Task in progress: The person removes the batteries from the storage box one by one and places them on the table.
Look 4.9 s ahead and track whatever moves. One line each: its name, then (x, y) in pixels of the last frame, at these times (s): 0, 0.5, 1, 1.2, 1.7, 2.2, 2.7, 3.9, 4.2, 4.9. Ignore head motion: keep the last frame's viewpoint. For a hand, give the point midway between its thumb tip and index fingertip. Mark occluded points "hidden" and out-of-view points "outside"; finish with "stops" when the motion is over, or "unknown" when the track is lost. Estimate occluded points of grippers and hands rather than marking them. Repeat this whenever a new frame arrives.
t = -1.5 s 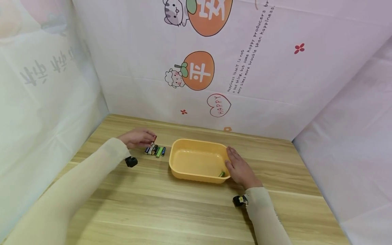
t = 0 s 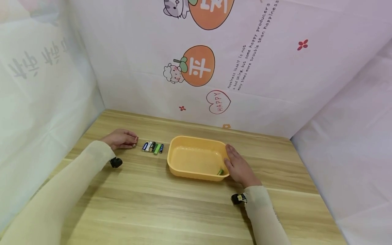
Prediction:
red battery: (136, 142) (141, 143) stops
left hand: (141, 139) (144, 140) (147, 142) (146, 141) (143, 135) (151, 134) (167, 135) (196, 145) (201, 150) (207, 155)

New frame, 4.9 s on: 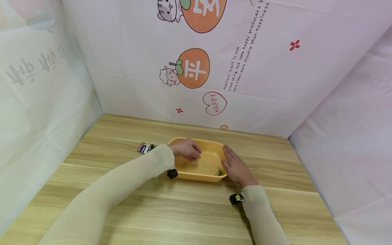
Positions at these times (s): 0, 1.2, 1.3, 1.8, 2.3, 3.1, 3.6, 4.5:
left hand: (204, 156) (209, 165) (209, 166) (213, 168) stops

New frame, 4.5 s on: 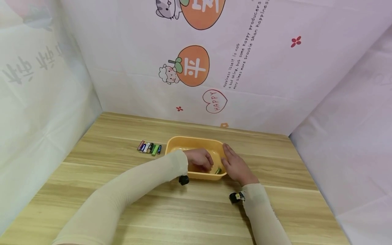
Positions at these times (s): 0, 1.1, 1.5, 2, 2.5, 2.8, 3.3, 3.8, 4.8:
left hand: (216, 168) (202, 153) (195, 148) (194, 150) (192, 148) (187, 143) (175, 141) (165, 137) (151, 136)

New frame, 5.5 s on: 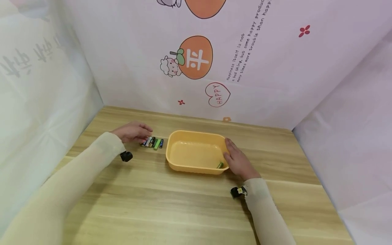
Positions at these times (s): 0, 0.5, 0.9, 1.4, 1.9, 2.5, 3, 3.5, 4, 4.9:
green and gold battery: (220, 165) (220, 165) (220, 165) (223, 166) (220, 162) (204, 152) (195, 147) (184, 142) (171, 138) (147, 137)
left hand: (155, 133) (197, 142) (218, 156) (225, 167) (225, 164) (210, 153) (201, 147) (190, 141) (177, 137) (152, 135)

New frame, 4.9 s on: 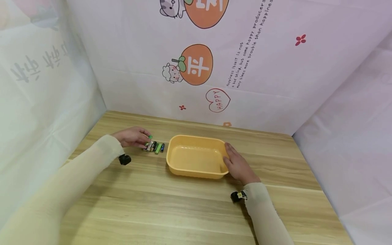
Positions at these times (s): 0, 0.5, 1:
green and gold battery: (149, 140) (141, 141) (140, 142)
left hand: (154, 139) (147, 140) (145, 141)

